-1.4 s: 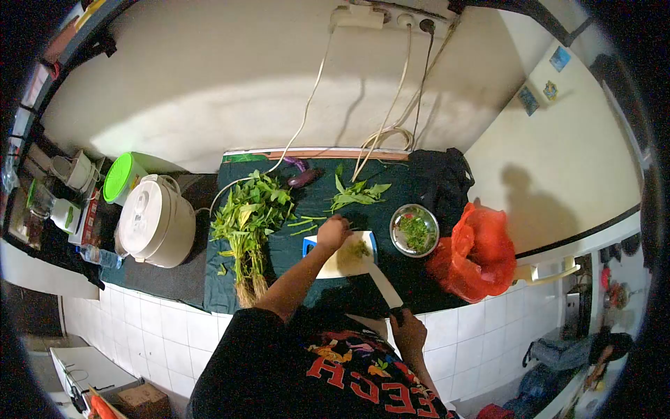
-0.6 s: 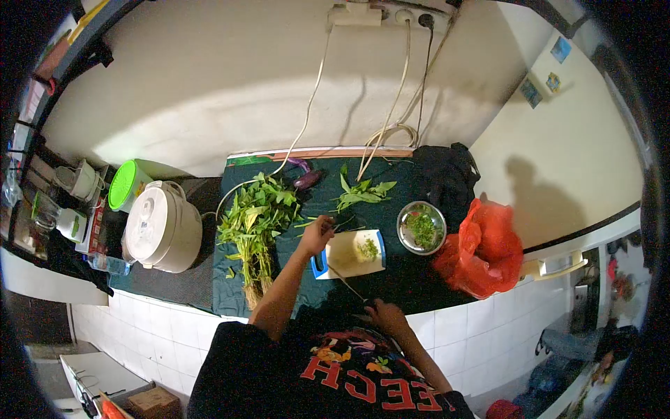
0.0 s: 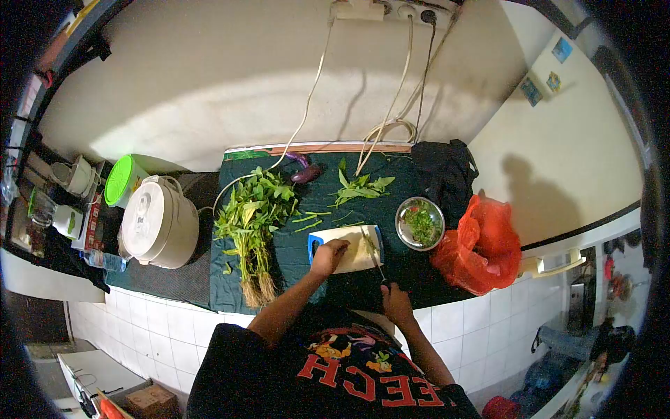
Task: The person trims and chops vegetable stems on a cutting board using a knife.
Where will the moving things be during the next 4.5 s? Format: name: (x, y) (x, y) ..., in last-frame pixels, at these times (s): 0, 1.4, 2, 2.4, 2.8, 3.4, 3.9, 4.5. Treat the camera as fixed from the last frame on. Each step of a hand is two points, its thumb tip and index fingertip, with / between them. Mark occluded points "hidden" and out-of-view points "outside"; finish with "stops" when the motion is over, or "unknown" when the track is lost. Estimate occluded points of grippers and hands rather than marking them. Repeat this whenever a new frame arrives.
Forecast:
kitchen knife with black handle: (376, 262) (355, 251) (353, 249) (351, 245) (349, 243) (349, 251) (348, 248) (343, 238)
left hand: (346, 250)/(347, 243) (341, 259)/(345, 255) (339, 259)/(343, 256) (340, 259)/(341, 257) (336, 260)/(344, 256) stops
right hand: (384, 287)/(391, 291) (357, 272)/(365, 276) (358, 272)/(365, 273) (355, 269)/(362, 272) (353, 268)/(362, 270) (352, 274)/(361, 278) (350, 272)/(358, 275) (348, 262)/(356, 265)

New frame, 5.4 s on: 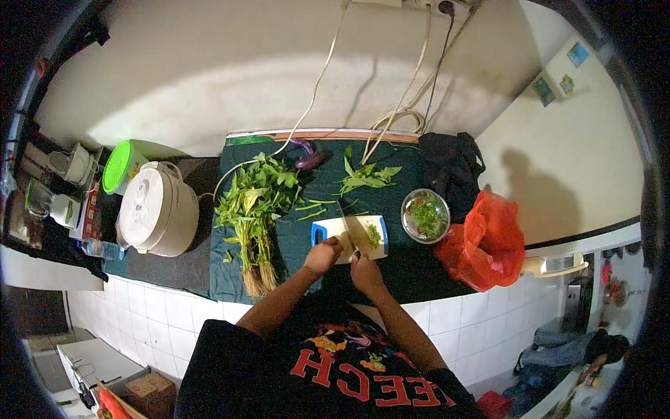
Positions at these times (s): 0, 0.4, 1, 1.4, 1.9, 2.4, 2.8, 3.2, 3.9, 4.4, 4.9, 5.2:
kitchen knife with black handle: (348, 230) (347, 231) (349, 243) (348, 240) (346, 240) (343, 236) (342, 234) (341, 237) (339, 239) (340, 246) (335, 237) (336, 245)
left hand: (337, 253)/(340, 249) (338, 251)/(341, 248) (336, 257)/(339, 251) (335, 254)/(340, 251) (336, 257)/(337, 255) (334, 255)/(336, 254) (335, 255)/(337, 253) (335, 255)/(336, 251) (335, 252)/(333, 250) (333, 253)/(324, 251) stops
right hand: (354, 256)/(361, 260) (352, 256)/(361, 258) (355, 266)/(363, 271) (351, 265)/(359, 268) (352, 264)/(358, 270) (348, 261)/(355, 264) (347, 259)/(354, 262) (348, 262)/(354, 266) (345, 264)/(354, 268) (345, 269)/(354, 272) (342, 260)/(349, 260) (343, 265)/(350, 270)

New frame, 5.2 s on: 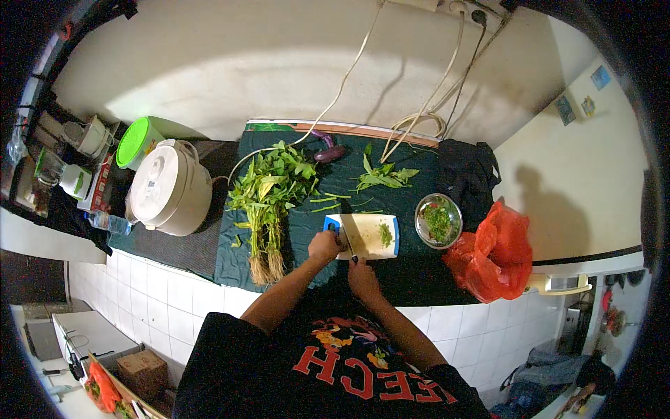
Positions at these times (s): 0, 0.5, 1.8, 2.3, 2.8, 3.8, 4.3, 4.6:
kitchen knife with black handle: (348, 240) (344, 231) (365, 262) (391, 271) (378, 268) (377, 259) (371, 244) (370, 238)
thin green vegetable stem: hidden hidden (360, 203) (379, 201) (367, 201) (363, 243) stops
left hand: (343, 247)/(336, 243) (342, 248)/(335, 244) (347, 209)/(350, 207) (375, 208)/(375, 209) (363, 204)/(362, 199) (351, 249)/(361, 242) stops
right hand: (353, 261)/(359, 267) (348, 255)/(355, 259) (375, 286)/(384, 287) (393, 297)/(400, 301) (383, 298)/(391, 301) (373, 286)/(383, 287) (369, 272)/(378, 275) (371, 262)/(377, 265)

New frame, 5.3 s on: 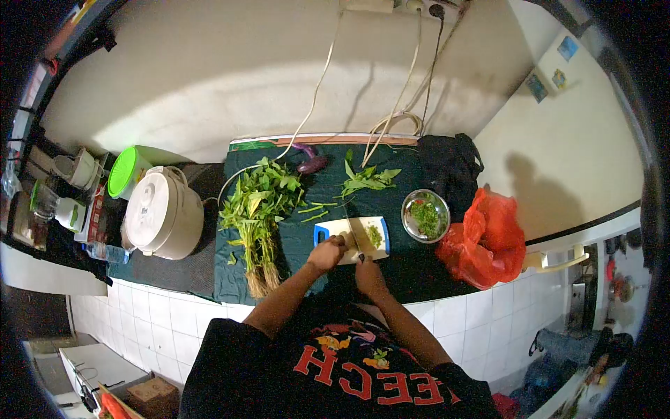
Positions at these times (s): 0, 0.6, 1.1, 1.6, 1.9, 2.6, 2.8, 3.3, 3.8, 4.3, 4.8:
kitchen knife with black handle: (354, 235) (351, 239) (351, 241) (349, 235) (348, 237) (345, 229) (345, 236) (342, 231) (342, 231) (340, 232) (342, 240)
left hand: (340, 253)/(347, 248) (339, 251)/(347, 247) (338, 253)/(345, 248) (337, 253)/(343, 246) (336, 256)/(343, 247) (334, 253)/(339, 245) (335, 255)/(340, 247) (334, 256)/(338, 250) (336, 249)/(334, 246) (336, 251)/(330, 245) (335, 248)/(329, 243)
right hand: (358, 260)/(365, 263) (353, 264)/(363, 270) (355, 267)/(363, 274) (350, 262)/(357, 270) (351, 264)/(357, 272) (346, 257)/(356, 258) (348, 262)/(355, 271) (344, 259)/(354, 263) (347, 257)/(356, 260) (346, 260)/(355, 261) (346, 263)/(354, 267)

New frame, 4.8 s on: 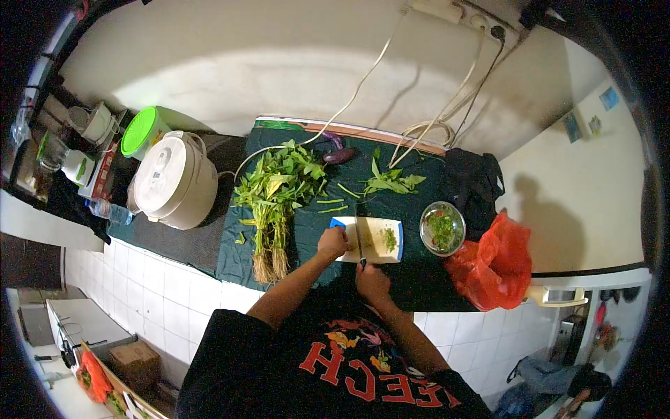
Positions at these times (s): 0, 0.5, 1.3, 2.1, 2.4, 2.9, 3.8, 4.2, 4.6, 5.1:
kitchen knife with black handle: (359, 239) (358, 237) (354, 234) (352, 233) (361, 244) (372, 257) (382, 271) (386, 267) (394, 217) (411, 215)
thick green vegetable stem: (349, 191) (349, 191) (349, 191) (349, 191) (349, 191) (349, 191) (368, 184) (363, 205) (414, 258) (457, 346)
left hand: (349, 245)/(344, 239) (348, 243)/(343, 239) (350, 247)/(344, 241) (349, 242)/(344, 238) (353, 245)/(349, 241) (332, 216)/(339, 207) (354, 195)/(360, 190) (353, 203)/(352, 198) (372, 237)/(375, 232) (384, 263)/(383, 251)
right hand: (359, 263)/(366, 268) (360, 261)/(366, 268) (357, 259)/(363, 265) (355, 260)/(363, 264) (364, 265)/(372, 269) (379, 281)/(388, 283) (385, 293)/(394, 297) (387, 289)/(394, 292) (415, 267)/(396, 268) (428, 285)/(398, 263)

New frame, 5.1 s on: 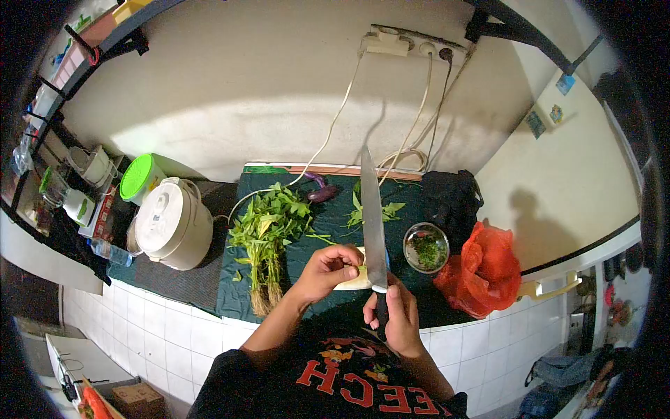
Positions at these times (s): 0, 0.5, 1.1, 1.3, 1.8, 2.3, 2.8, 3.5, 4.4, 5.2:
kitchen knife with black handle: (374, 228) (374, 237) (356, 245) (350, 245) (347, 243) (345, 247) (347, 245) (349, 246) (358, 245) (360, 239)
thick green vegetable stem: (356, 267) (361, 271) (351, 272) (350, 273) (352, 279) (353, 284) (355, 285) (357, 287) (365, 291) (367, 280)
left hand: (358, 272)/(357, 263) (361, 277)/(361, 271) (354, 278)/(350, 252) (353, 281)/(350, 250) (345, 279)/(350, 272) (345, 283)/(346, 277) (345, 282)/(346, 275) (347, 285)/(351, 277) (353, 277)/(353, 271) (350, 271)/(344, 265)
right hand: (396, 283)/(371, 272) (396, 293)/(371, 281) (381, 300)/(363, 281) (373, 301)/(359, 280) (368, 302)/(358, 306) (364, 306)/(352, 290) (372, 306)/(362, 280) (364, 302)/(360, 313) (368, 301)/(359, 290) (369, 292)/(362, 279)

